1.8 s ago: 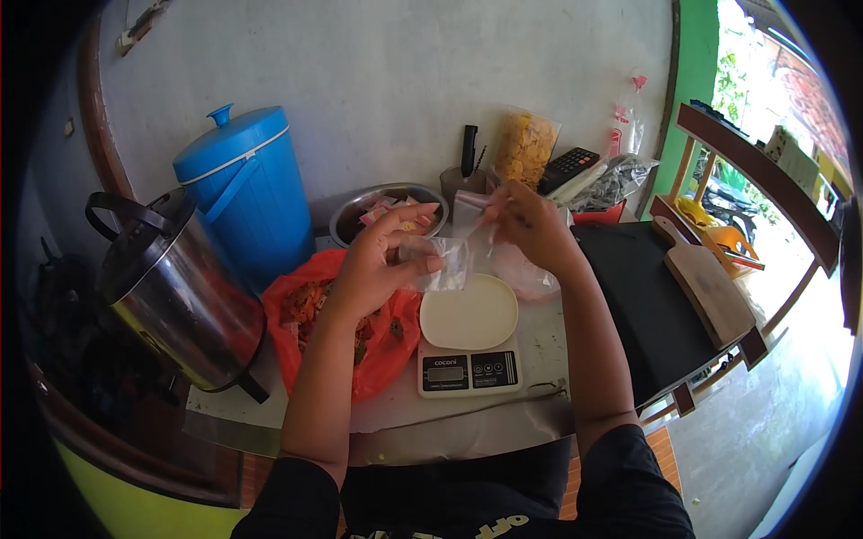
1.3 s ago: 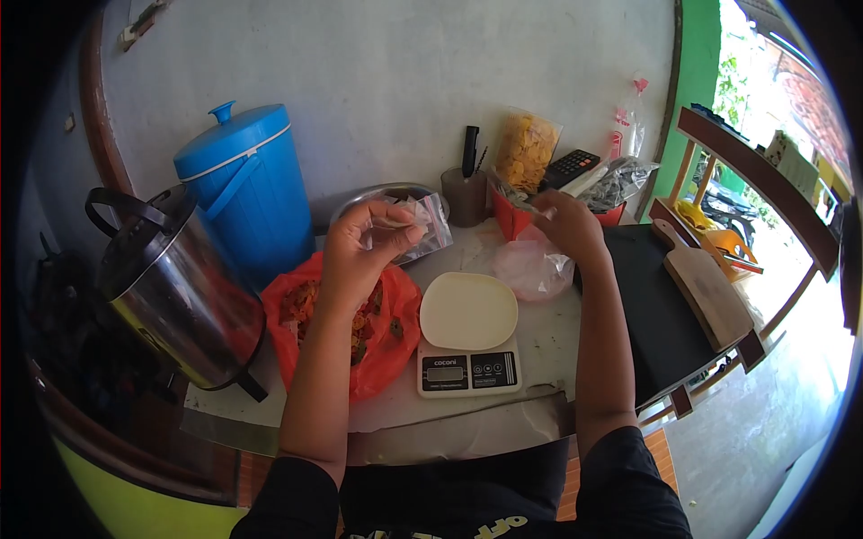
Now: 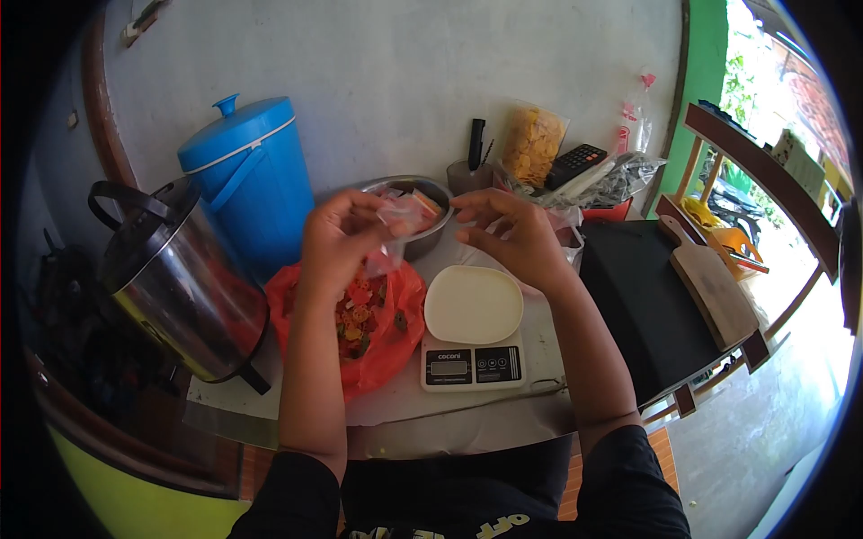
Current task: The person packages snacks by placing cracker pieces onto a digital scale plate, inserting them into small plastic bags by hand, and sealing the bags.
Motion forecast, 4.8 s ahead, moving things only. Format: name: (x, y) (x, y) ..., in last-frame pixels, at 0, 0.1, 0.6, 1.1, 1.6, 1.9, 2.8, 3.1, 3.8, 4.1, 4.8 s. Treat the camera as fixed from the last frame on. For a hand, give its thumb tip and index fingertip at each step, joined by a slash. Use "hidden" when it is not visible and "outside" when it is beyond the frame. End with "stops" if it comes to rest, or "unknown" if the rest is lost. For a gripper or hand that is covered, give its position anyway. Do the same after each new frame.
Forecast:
small clear zip bag: (392, 234) (341, 229) (261, 240) (253, 245) (256, 244) (260, 246) (265, 244) (266, 244) (272, 245) (282, 243) (286, 240)
red plastic bag of colorful crackers: (351, 321) (351, 321) (351, 321) (346, 320) (331, 293) (341, 316) (347, 320) stops
green stick cracker: hidden hidden hidden hidden hidden hidden hidden hidden hidden (358, 275) (407, 285)
yellow stick cracker: hidden hidden hidden hidden hidden hidden hidden hidden hidden (379, 283) (476, 305)
orange stick cracker: hidden hidden hidden hidden hidden hidden hidden hidden hidden (371, 266) (453, 299)
left hand: (397, 226)/(385, 207) (349, 211)/(335, 193) (267, 221)/(254, 208) (259, 228)/(247, 214) (263, 227)/(250, 213) (267, 225)/(256, 212) (274, 226)/(259, 212) (275, 227)/(263, 212) (282, 229)/(271, 213) (292, 226)/(281, 212) (297, 224)/(284, 211)
right hand: (460, 238)/(457, 206) (459, 240)/(457, 213) (365, 302)/(354, 292) (334, 353)/(322, 341) (328, 289)/(321, 268) (336, 380)/(335, 374) (341, 293)/(344, 284) (331, 318)/(326, 310) (336, 310)/(331, 304) (379, 279)/(370, 265) (416, 275)/(404, 264)

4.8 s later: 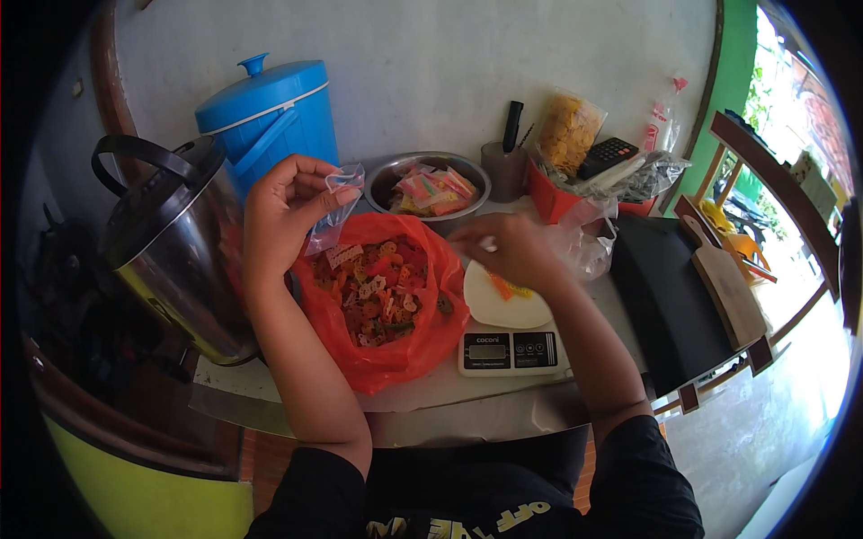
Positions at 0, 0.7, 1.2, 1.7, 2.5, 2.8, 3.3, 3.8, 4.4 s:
small clear zip bag: (334, 209) (315, 210) (312, 214) (313, 209) (325, 212) (333, 208) (338, 207) (349, 199) (414, 211)
green stick cracker: (467, 265) (511, 276) stops
curled green lattice cracker: hidden hidden hidden hidden hidden hidden (384, 276) (423, 229) (507, 185)
left hand: (350, 191)/(333, 176) (328, 186)/(313, 173) (327, 187)/(312, 173) (326, 187)/(312, 173) (339, 190)/(322, 174) (348, 188)/(334, 172) (352, 183)/(341, 172) (351, 176)/(348, 172) (425, 202)/(417, 176)
right hand: (468, 255)/(455, 243) (392, 267)/(374, 256) (369, 341)/(355, 327) (415, 258)/(399, 251) (400, 318)/(401, 298) (410, 325)/(410, 306) (403, 288)/(404, 282) (439, 234)/(431, 231) (520, 197)/(517, 170)

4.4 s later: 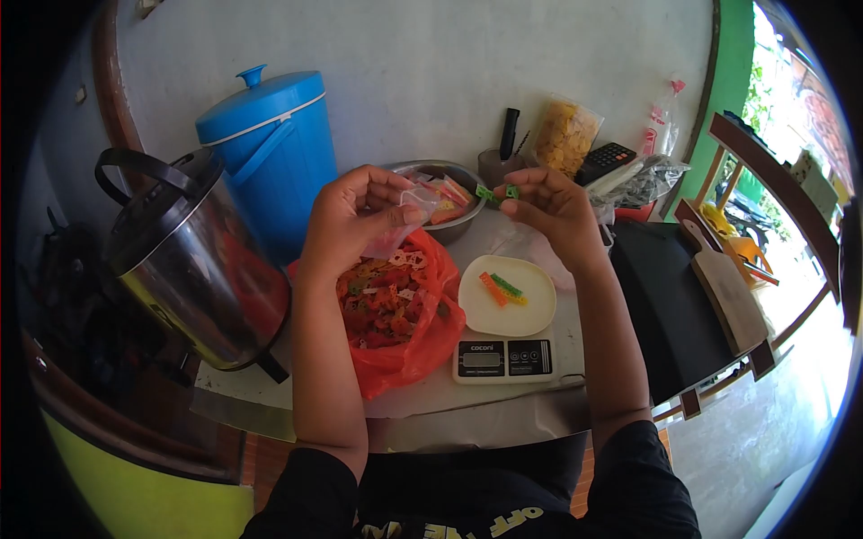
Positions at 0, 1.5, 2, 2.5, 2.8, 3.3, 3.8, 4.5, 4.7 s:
small clear zip bag: (403, 221) (471, 235) (467, 238) (483, 231) (480, 230) (480, 227) (476, 234) (482, 224) (480, 228)
curled green lattice cracker: (496, 194) (478, 233) (486, 229) (494, 227) (480, 234) (477, 229) (467, 243) (480, 224) (474, 233)
left hand: (414, 213)/(406, 187) (470, 213)/(472, 209) (477, 217)/(471, 197) (476, 211)/(479, 212) (475, 208)/(482, 210) (475, 198)/(476, 203) (477, 203)/(475, 210) (470, 213)/(470, 206) (471, 207)/(470, 204)
right hand: (508, 206)/(506, 179) (511, 234)/(511, 221) (500, 241)/(503, 206) (508, 223)/(511, 198) (505, 228)/(509, 209) (502, 230)/(496, 206) (497, 228)/(491, 214) (501, 217)/(500, 206) (500, 217)/(489, 201)

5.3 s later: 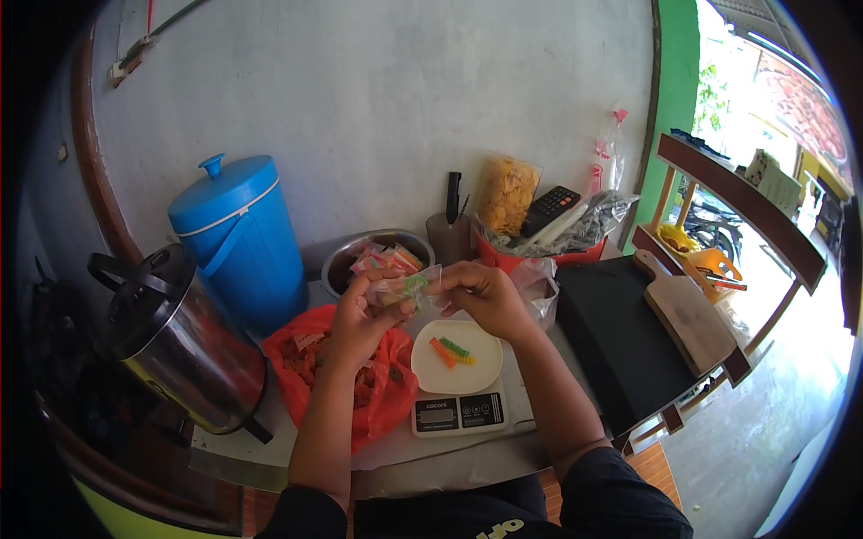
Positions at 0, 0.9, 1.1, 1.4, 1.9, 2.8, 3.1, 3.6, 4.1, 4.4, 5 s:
small clear zip bag: (406, 288) (424, 297) (421, 295) (422, 309) (426, 292) (409, 295) (414, 300) (424, 307) (423, 316) (418, 330) (407, 302)
curled green lattice cracker: (413, 287) (432, 295) (430, 296) (424, 305) (468, 262) (449, 285) (436, 286) (441, 306) (427, 325) (419, 335) (406, 326)
left hand: (409, 307)/(397, 276) (417, 303)/(403, 268) (415, 301)/(408, 279) (417, 307)/(417, 290) (405, 289)/(410, 285) (414, 301)/(405, 276) (416, 302)/(414, 271) (425, 309)/(425, 276) (425, 311)/(429, 286) (427, 317)/(430, 289) (403, 294)/(398, 273)
right hand: (442, 293)/(435, 288) (454, 305)/(448, 293) (448, 294)/(450, 275) (435, 302)/(438, 288) (476, 259)/(482, 256) (453, 269)/(455, 262) (442, 284)/(449, 286) (454, 324)/(436, 307) (446, 320)/(438, 304) (441, 329)/(422, 320) (437, 315)/(428, 293)

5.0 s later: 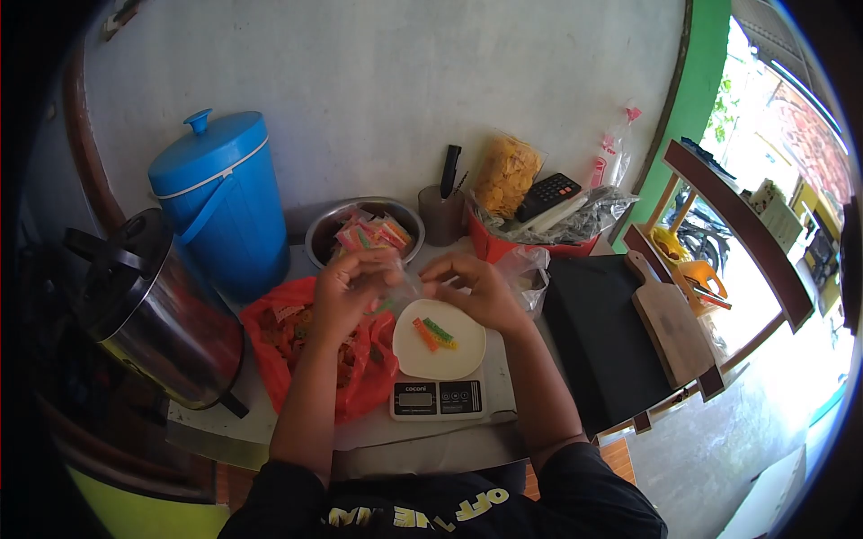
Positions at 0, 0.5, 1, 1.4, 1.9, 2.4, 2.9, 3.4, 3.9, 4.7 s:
small clear zip bag: (396, 286) (387, 282) (410, 296) (404, 299) (382, 284) (393, 285) (407, 300) (402, 298) (415, 284) (422, 276)
green stick cracker: (438, 330) (433, 300) (432, 284) (410, 287) (384, 291) (395, 294) (412, 305) (404, 302) (418, 287) (424, 281)
yellow stick cracker: (444, 341) (444, 341) (444, 341) (444, 341) (436, 337) (442, 264) (421, 283) (418, 276) (415, 269) (422, 272)
curled green lattice cracker: (393, 311) (383, 302) (396, 314) (390, 316) (369, 305) (382, 308) (397, 316) (390, 315) (407, 302) (410, 292)
left hand: (393, 277)/(389, 253) (385, 272)/(385, 250) (407, 285)/(408, 263) (412, 287)/(411, 264) (386, 271)/(378, 247) (393, 275)/(394, 252) (413, 287)/(413, 264) (404, 279)/(404, 262) (404, 274)/(407, 256) (407, 285)/(403, 267)
right hand: (427, 303)/(419, 279) (448, 308)/(446, 293) (447, 288)/(446, 272) (439, 293)/(428, 283) (451, 339)/(448, 329) (464, 269)/(459, 250) (433, 292)/(439, 277) (423, 312)/(420, 293) (442, 277)/(447, 270) (447, 281)/(440, 262)

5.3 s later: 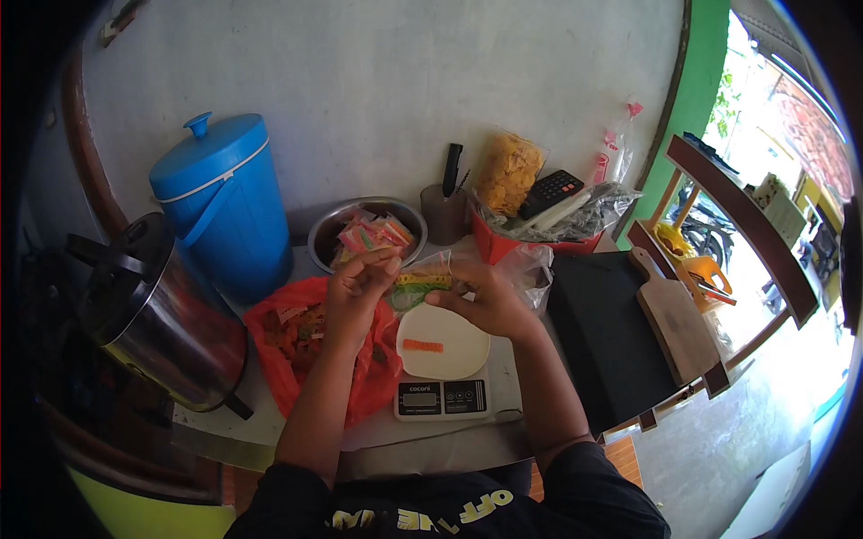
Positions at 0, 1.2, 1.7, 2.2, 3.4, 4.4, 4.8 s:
small clear zip bag: (421, 283) (412, 292) (369, 276) (392, 279) (406, 293) (409, 301) (414, 302)
green stick cracker: (425, 287) (412, 293) (369, 276) (394, 284) (407, 299) hidden hidden
yellow stick cracker: (422, 279) hidden (377, 267) (391, 273) hidden hidden hidden
orange stick cracker: (422, 346) (422, 346) (418, 352) (444, 255) (413, 284) (409, 291) (414, 293)
curled green lattice cracker: (406, 299) (408, 310) (365, 294) (384, 295) (399, 310) (410, 313) (416, 315)
left hand: (395, 270)/(389, 249) (406, 269)/(420, 265) (351, 246)/(365, 245) (389, 273)/(385, 253) (403, 270)/(407, 263) (408, 288)/(395, 287) (406, 294)/(393, 293)
right hand: (432, 302)/(425, 272) (430, 289)/(430, 276) (440, 357)/(431, 338) (470, 266)/(462, 239) (435, 292)/(433, 274) (419, 293)/(427, 254) (420, 296)/(420, 276)

